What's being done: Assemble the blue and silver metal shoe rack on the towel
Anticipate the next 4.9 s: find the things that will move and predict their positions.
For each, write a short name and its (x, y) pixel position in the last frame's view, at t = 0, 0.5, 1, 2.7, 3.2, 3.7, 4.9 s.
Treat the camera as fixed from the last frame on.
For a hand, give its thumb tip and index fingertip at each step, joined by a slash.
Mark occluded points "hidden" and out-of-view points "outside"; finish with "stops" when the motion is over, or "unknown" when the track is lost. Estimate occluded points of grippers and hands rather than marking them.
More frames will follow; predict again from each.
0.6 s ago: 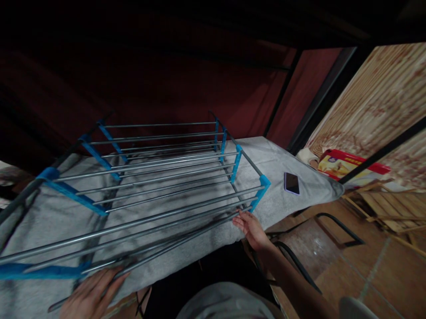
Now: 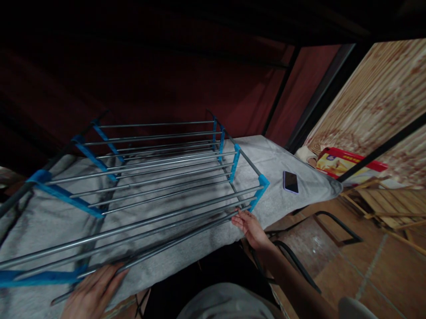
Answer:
blue and silver shoe rack: (168, 182) (168, 182) (169, 182) (175, 185) (175, 185) (175, 185) (167, 184)
silver metal rod: (165, 246) (165, 243) (168, 241) (169, 250) (174, 245) (177, 243) (169, 250)
left hand: (110, 288)/(124, 274) (123, 274)/(131, 259) (168, 245)/(173, 235) unknown
right hand: (239, 211)/(237, 212) (243, 218)/(242, 218) (254, 212)/(251, 202) (141, 278)/(118, 271) (118, 271)/(99, 275) (113, 271)/(107, 273) (85, 284)/(76, 283)

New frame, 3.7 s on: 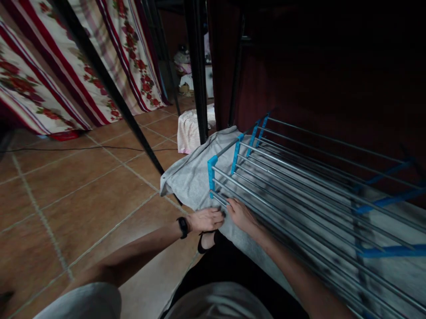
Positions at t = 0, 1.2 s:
left hand: (220, 225)/(220, 227) (208, 169)/(214, 178)
right hand: (228, 206)/(224, 203) (219, 199)/(216, 194)

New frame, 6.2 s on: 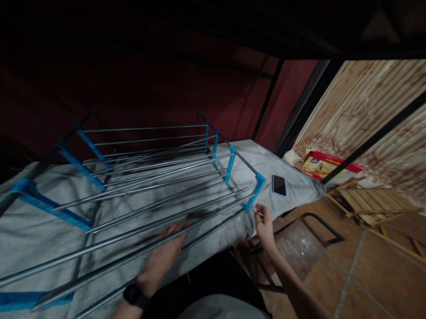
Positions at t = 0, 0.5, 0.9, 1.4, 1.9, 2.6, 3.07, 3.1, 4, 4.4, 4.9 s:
blue and silver shoe rack: (163, 186) (163, 186) (162, 189) (161, 187) (159, 192) (169, 197) (171, 194) stops
silver metal rod: (181, 250) (180, 250) (176, 250) (175, 251) (169, 256) (167, 266) (167, 255) stops
silver metal rod: (170, 237) (170, 237) (170, 237) (170, 237) (170, 237) (170, 237) (168, 249) stops
left hand: (176, 240)/(191, 225) (185, 238)/(191, 230) (179, 240)/(190, 232) (177, 243)/(189, 232) (164, 258)/(186, 237) outside outside/(55, 308) outside/(56, 308) (60, 313)/(61, 314) (59, 313)/(62, 314) (58, 314)/(64, 310)
right hand: (253, 215)/(252, 207) (248, 209)/(244, 206) (247, 213)/(242, 209) (246, 216)/(242, 209) (246, 220)/(244, 210) (161, 274)/(149, 271) (160, 262)/(143, 265) (160, 262)/(143, 265) (159, 261)/(145, 262) (152, 265)/(145, 263) (153, 265)/(146, 263)

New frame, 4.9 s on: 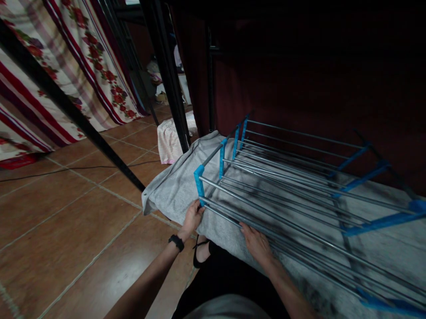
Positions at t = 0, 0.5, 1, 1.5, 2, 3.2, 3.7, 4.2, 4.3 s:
blue and silver shoe rack: (283, 191) (283, 191) (282, 190) (273, 183) (273, 182) (283, 194) stops
left hand: (204, 208)/(206, 208) (204, 208)/(206, 207) (204, 207)/(206, 207) (206, 206)/(202, 208) (206, 207)/(202, 208) (204, 196)/(205, 187) (195, 177)/(208, 187) (192, 174)/(202, 185) (192, 173)/(202, 185)
right hand: (245, 232)/(239, 225) (244, 232)/(240, 224) (245, 232)/(240, 224) (244, 230)/(241, 226) (245, 230)/(241, 225) (242, 219)/(229, 205) (224, 211)/(216, 200) (207, 199)/(203, 193) (206, 199)/(203, 195)

